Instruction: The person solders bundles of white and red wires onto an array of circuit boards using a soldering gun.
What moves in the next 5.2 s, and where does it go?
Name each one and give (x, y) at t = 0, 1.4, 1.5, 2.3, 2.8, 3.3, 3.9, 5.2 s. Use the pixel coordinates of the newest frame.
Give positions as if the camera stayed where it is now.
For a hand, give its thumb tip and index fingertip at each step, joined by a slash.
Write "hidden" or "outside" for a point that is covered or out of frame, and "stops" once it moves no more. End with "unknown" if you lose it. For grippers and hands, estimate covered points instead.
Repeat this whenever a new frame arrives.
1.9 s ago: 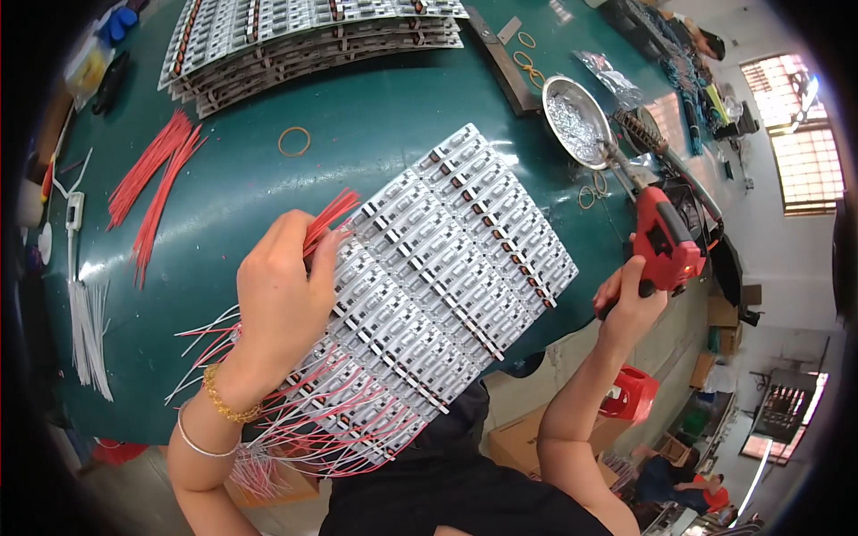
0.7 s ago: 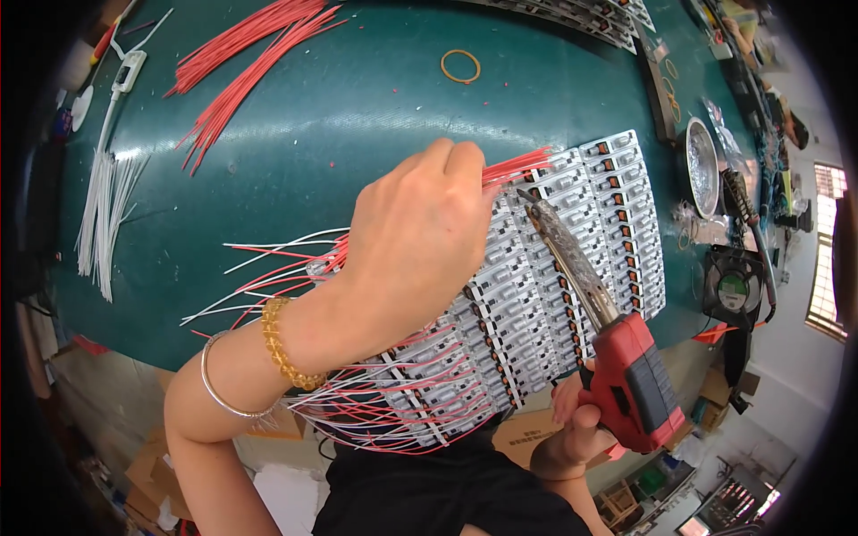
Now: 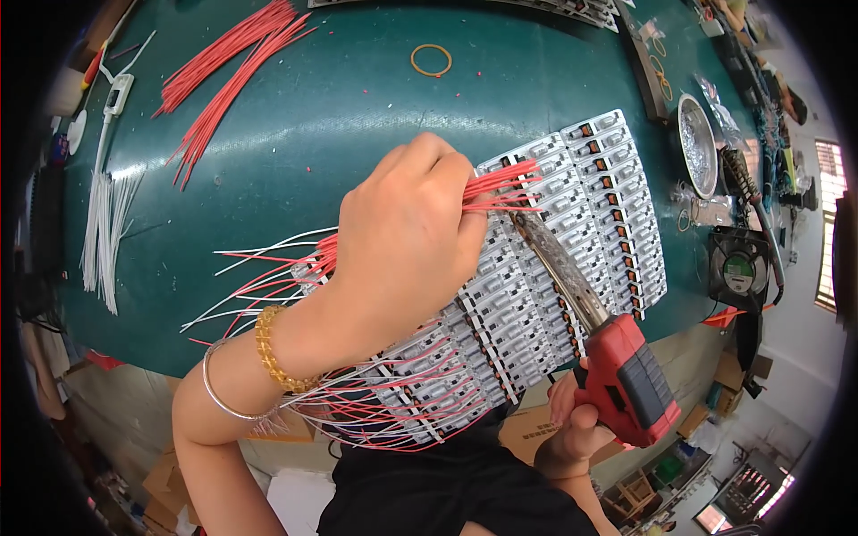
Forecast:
red and black soldering gun: (618, 359) (626, 378) (624, 380) (619, 390) (618, 384) (623, 388) (592, 390) (608, 401)
bundle of red wires: (477, 192) (450, 185) (459, 194) (484, 207) (476, 214) (460, 215) (470, 226) (476, 241)
left hand: (469, 202)/(455, 189) (479, 210)/(463, 195) (474, 216)/(461, 199) (475, 217)/(462, 210) (470, 225)/(463, 214) (461, 232)/(459, 216) (465, 233)/(456, 220) (476, 250)/(460, 243)
right hand: (567, 390)/(576, 364) (597, 437)/(589, 361) (588, 440)/(584, 362) (534, 411)/(543, 394) (581, 435)/(583, 364) (577, 445)/(582, 369) (540, 421)/(540, 413) (556, 452)/(560, 387)

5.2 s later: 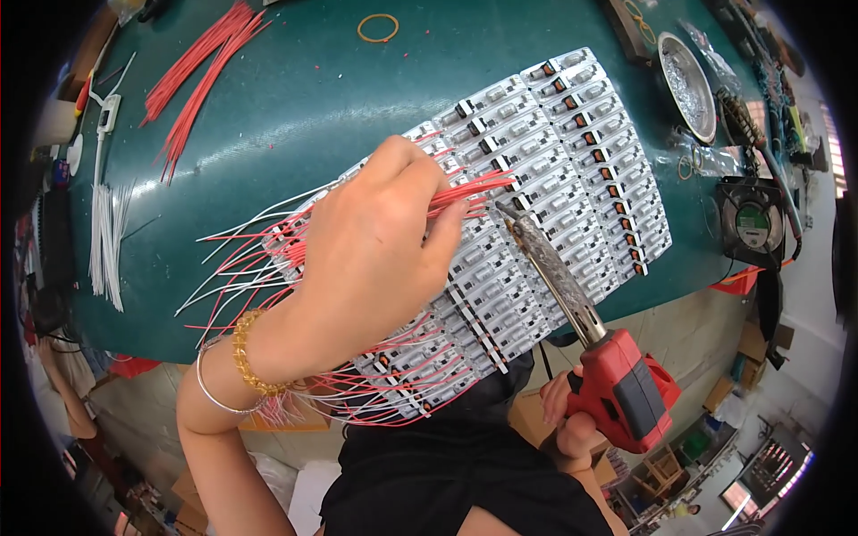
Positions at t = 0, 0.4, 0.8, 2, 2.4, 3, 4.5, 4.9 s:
red and black soldering gun: (615, 371) (621, 374) (618, 371) (630, 385) (612, 377) (615, 385) (616, 399) (622, 401)
bundle of red wires: (445, 198) (457, 205) (453, 205) (448, 231) (455, 224) (457, 221) (463, 238) (464, 249)
left hand: (447, 208)/(428, 202) (450, 212)/(437, 206) (450, 215)/(435, 205) (457, 234)/(448, 222) (452, 230)/(443, 222) (453, 229)/(444, 220) (466, 246)/(458, 229) (475, 260)/(469, 244)
right hand: (559, 429)/(563, 356) (576, 389)/(571, 373) (552, 421)/(545, 375) (572, 436)/(574, 369) (546, 411)/(548, 394) (544, 413)/(549, 385) (567, 436)/(563, 429) (589, 451)/(573, 388)

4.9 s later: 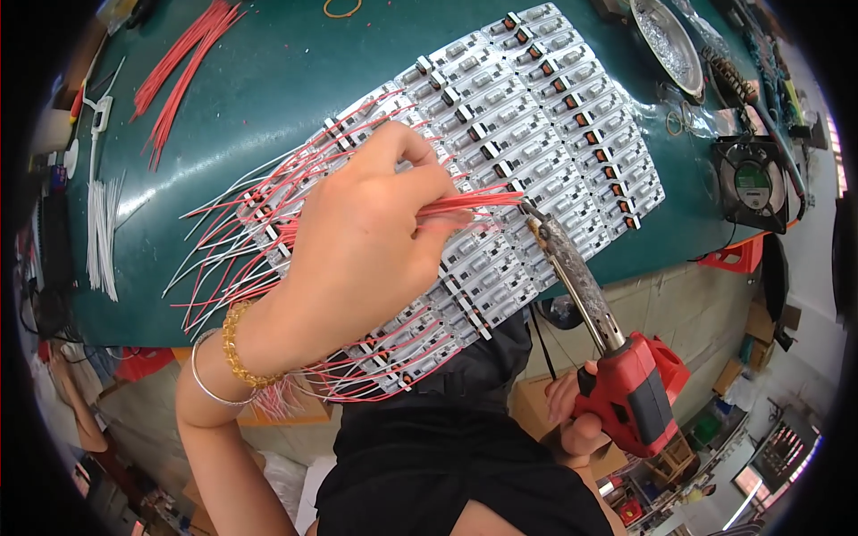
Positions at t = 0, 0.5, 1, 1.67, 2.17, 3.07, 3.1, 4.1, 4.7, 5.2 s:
red and black soldering gun: (626, 375) (621, 370) (628, 374) (614, 384) (619, 380) (609, 394) (610, 395) (614, 401) (612, 404) (623, 413)
bundle of red wires: (437, 208) (456, 203) (457, 202) (468, 206) (460, 217) (470, 224) (472, 223) (470, 240) (487, 246) (476, 272)
left hand: (450, 219)/(442, 202) (451, 216)/(443, 203) (454, 215)/(442, 201) (461, 213)/(442, 212) (462, 221)/(457, 208) (465, 232)/(456, 223) (466, 231)/(457, 223) (478, 244)/(463, 240) (475, 252)/(468, 238) (485, 268)/(474, 267)
right hand: (592, 431)/(573, 363) (573, 420)/(568, 356) (582, 434)/(580, 352) (546, 405)/(556, 408) (575, 412)/(571, 371) (535, 418)/(547, 411) (537, 421)/(549, 413) (565, 430)/(567, 403) (552, 426)/(562, 431) (588, 420)/(575, 388)

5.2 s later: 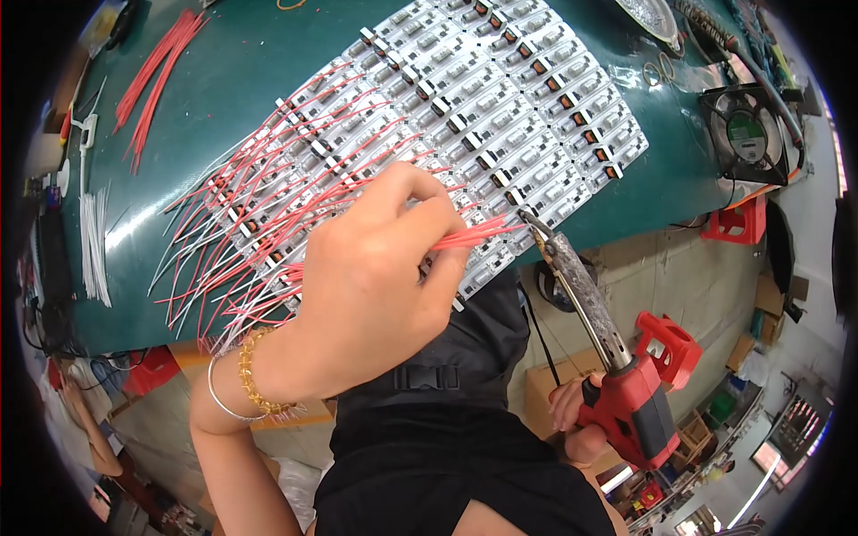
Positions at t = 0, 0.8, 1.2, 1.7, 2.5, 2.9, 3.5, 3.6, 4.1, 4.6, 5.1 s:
red and black soldering gun: (630, 394) (596, 396) (614, 396) (614, 396) (607, 400) (612, 404) (610, 400) (609, 399) (616, 380) (653, 349) (680, 264)
bundle of red wires: (449, 241) (458, 237) (452, 233) (466, 258) (449, 261) (465, 272) (470, 265) (469, 265) (453, 254) (190, 60) (207, 61)
bundle of white wires: (94, 247) (94, 247) (94, 247) (94, 247) (94, 247) (94, 247) (94, 247) (94, 247) (94, 247) (94, 247) (91, 225)
left hand: (459, 236)/(446, 235) (454, 237)/(451, 228) (456, 236)/(452, 228) (465, 256)/(460, 255) (468, 255)/(462, 250) (479, 263)/(473, 262) (484, 261)/(474, 257) (485, 261)/(475, 258) (454, 267)/(445, 261) (226, 41)/(211, 38) (109, 229)/(100, 213)
right hand: (594, 403)/(579, 370) (539, 416)/(548, 410) (542, 434)/(555, 419) (552, 432)/(559, 425) (540, 419)/(556, 418) (574, 447)/(562, 428) (558, 429)/(549, 408) (562, 429)/(552, 410) (581, 389)/(572, 395) (615, 357)/(609, 298) (629, 335)/(631, 290)

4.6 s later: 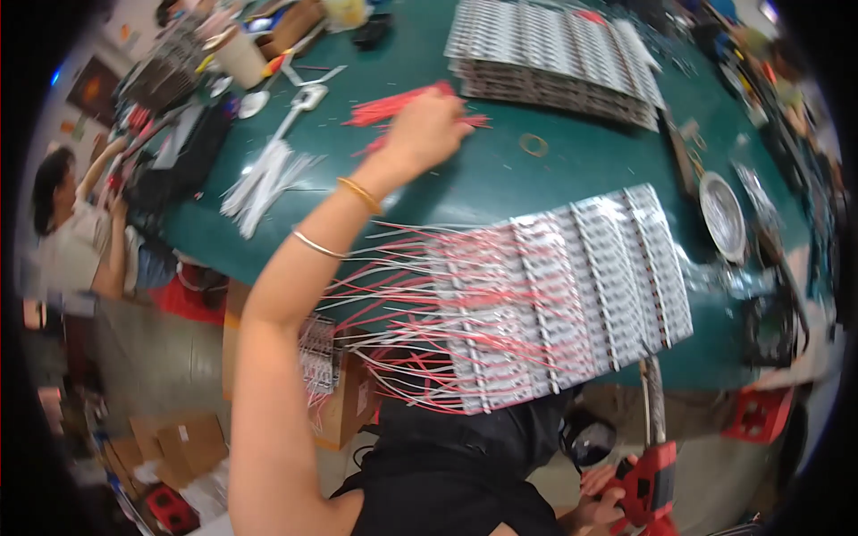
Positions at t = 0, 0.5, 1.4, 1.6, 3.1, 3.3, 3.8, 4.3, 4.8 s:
red and black soldering gun: (652, 476) (692, 419) (692, 427) (687, 427) (659, 356) (654, 346) (670, 352) (760, 316) (754, 357)
bundle of white wires: (264, 185) (271, 164) (260, 139) (412, 144) (533, 201) (531, 201) (534, 202) (523, 188) (534, 180)
left hand: (466, 128)/(455, 116) (278, 180)/(277, 161) (279, 134)/(295, 140) (424, 149)/(422, 167) (540, 214)/(519, 213) (539, 214)/(518, 214) (540, 215)/(522, 214) (530, 200)/(518, 203) (548, 202)/(530, 201)
right hand: (622, 473)/(633, 432) (636, 465)/(649, 435) (657, 448)/(678, 410) (650, 438)/(668, 409) (600, 389)/(612, 375) (599, 388)/(604, 372) (615, 387)/(642, 363) (732, 335)/(742, 327) (706, 409)/(693, 378)

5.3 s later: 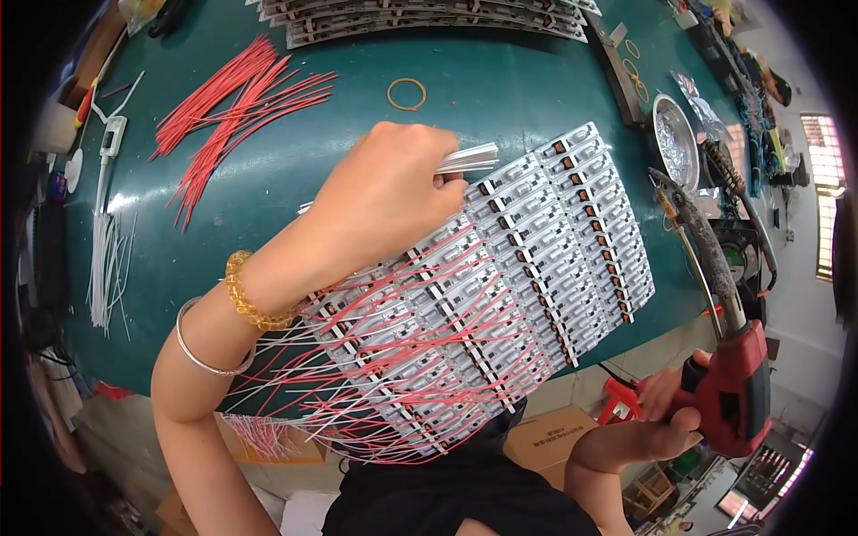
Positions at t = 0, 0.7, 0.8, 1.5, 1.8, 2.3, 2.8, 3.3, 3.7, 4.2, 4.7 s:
red and black soldering gun: (733, 370) (724, 387) (734, 404) (622, 355) (615, 358) (614, 382) (605, 362) (611, 374) (625, 379) (604, 371) (614, 379)
bundle of white wires: (453, 162) (396, 133) (414, 173) (429, 210) (432, 213) (439, 212) (434, 212) (435, 212) (431, 224) (457, 231) (457, 229)
left hand: (454, 182)/(428, 180) (423, 148)/(407, 147) (433, 183)/(417, 184) (440, 214)/(419, 212) (440, 217)/(425, 213) (443, 220)/(429, 210) (441, 219)/(427, 209) (443, 218)/(422, 213) (449, 223)/(438, 217) (449, 240)/(445, 226) (455, 241)/(445, 233)
right hand: (686, 431)/(707, 338) (677, 450)/(690, 355) (672, 459)/(680, 364) (592, 424)/(583, 357) (574, 428)/(579, 362) (554, 431)/(565, 377) (544, 407)/(544, 394) (545, 402)/(557, 379) (589, 442)/(588, 362) (547, 409)/(552, 386) (556, 421)/(569, 373)

